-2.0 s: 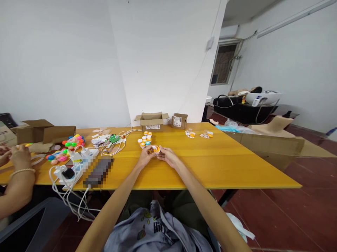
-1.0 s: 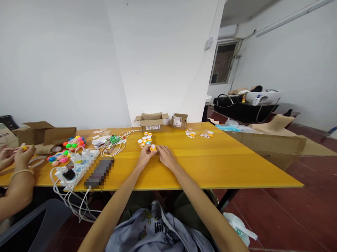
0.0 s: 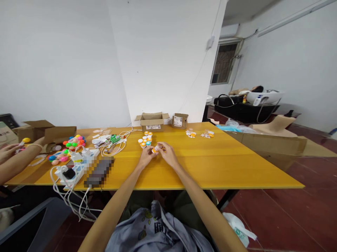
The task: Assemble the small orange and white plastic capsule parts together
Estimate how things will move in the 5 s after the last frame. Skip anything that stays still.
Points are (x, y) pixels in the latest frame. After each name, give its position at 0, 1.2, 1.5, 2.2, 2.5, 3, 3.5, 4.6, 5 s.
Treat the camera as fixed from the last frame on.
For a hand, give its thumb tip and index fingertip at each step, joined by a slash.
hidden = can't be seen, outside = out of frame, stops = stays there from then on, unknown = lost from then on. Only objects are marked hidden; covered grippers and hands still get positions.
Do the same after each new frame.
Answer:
left hand: (160, 153)/(157, 150) (159, 151)/(158, 151) (158, 149)/(158, 151) stops
right hand: (158, 148)/(154, 145) (157, 146)/(162, 155) (157, 148)/(160, 155) (158, 153)/(155, 150) (157, 153)/(156, 152) (156, 153)/(159, 158) (155, 154)/(157, 154) stops

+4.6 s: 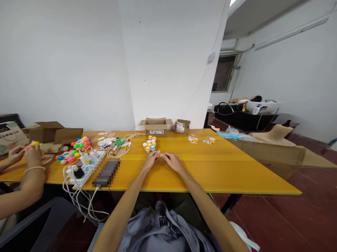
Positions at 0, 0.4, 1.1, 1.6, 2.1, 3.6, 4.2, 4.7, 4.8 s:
left hand: (161, 151)/(158, 158) (161, 151)/(159, 157) (161, 151)/(159, 157) (161, 150)/(159, 157) (161, 151)/(159, 157) (163, 158)/(161, 151) stops
right hand: (160, 156)/(162, 160) (160, 156)/(162, 159) (160, 156)/(162, 159) (159, 157)/(161, 157) (160, 157)/(162, 157) (161, 155)/(161, 153) stops

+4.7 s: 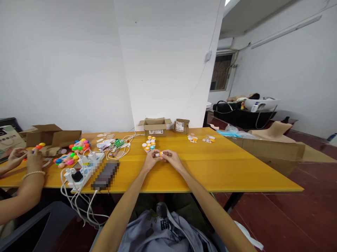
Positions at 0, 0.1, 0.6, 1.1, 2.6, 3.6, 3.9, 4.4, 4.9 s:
orange and white plastic capsule: (160, 155) (160, 155) (160, 155) (161, 156) (161, 154) (158, 141) stops
left hand: (163, 158)/(160, 154) (163, 158)/(160, 154) (164, 159)/(161, 154) (164, 159)/(162, 154) (163, 158)/(162, 153) (163, 159)/(162, 161) (164, 160)/(163, 162) (167, 163)/(166, 165) (167, 163)/(166, 166)
right hand: (160, 155)/(160, 155) (160, 156)/(160, 154) (161, 153)/(161, 158) (161, 152)/(163, 159) (160, 155)/(161, 156) (159, 148)/(160, 140) (180, 144)/(181, 138) (181, 141)/(186, 137) (183, 139)/(186, 137)

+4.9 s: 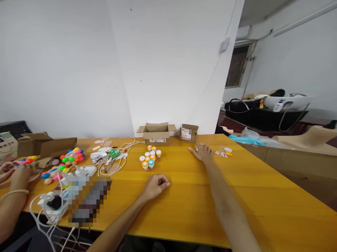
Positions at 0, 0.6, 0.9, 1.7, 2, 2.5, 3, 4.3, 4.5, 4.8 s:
round white capsule base: hidden hidden hidden (170, 174) (172, 175) (170, 177) (170, 178) (168, 182) (168, 182) (164, 173)
left hand: (169, 184)/(167, 187) (170, 181)/(169, 185) (170, 179)/(168, 182) (165, 173)/(169, 167) (170, 177)/(173, 172) (170, 178)/(172, 179) (170, 180)/(171, 181) (168, 185)/(173, 182) (168, 184)/(173, 180) (165, 174)/(166, 172)
right hand: (189, 149)/(194, 146) (189, 152)/(189, 149) (183, 160)/(181, 156) (169, 173)/(166, 171) (174, 167)/(171, 167) (173, 170)/(169, 167) (182, 164)/(180, 161) (181, 176)/(179, 177) (181, 175)/(181, 177) (172, 182)/(173, 184)

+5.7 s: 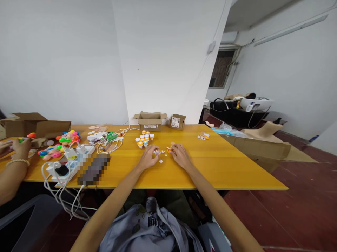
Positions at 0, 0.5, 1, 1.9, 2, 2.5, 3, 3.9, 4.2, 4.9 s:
round white capsule base: (157, 152) (162, 159) (161, 159) (161, 159) (161, 159) (161, 160) (160, 158) stops
left hand: (158, 153)/(160, 151) (163, 161)/(164, 157) (161, 161)/(164, 158) (166, 163)/(168, 154) (166, 163)/(169, 156) (165, 163)/(166, 165) (162, 160)/(164, 157) (162, 161)/(161, 160) (162, 161)/(161, 160) (164, 161)/(159, 158)
right hand: (170, 151)/(168, 152) (171, 150)/(169, 151) (171, 151)/(169, 151) (174, 153)/(172, 154) (173, 153)/(172, 154) (168, 155)/(168, 157) (165, 155)/(165, 157) (161, 157)/(160, 160) (161, 158)/(160, 160) (164, 159)/(163, 160)

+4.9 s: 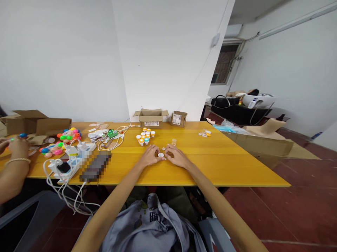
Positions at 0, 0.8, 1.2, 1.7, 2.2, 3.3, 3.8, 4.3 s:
right hand: (165, 156)/(164, 157) (164, 157)/(164, 159) (164, 155)/(164, 158) (162, 155)/(161, 157) (163, 156)/(161, 158) (165, 156)/(161, 157) (173, 149)/(167, 149) (173, 150)/(167, 150)

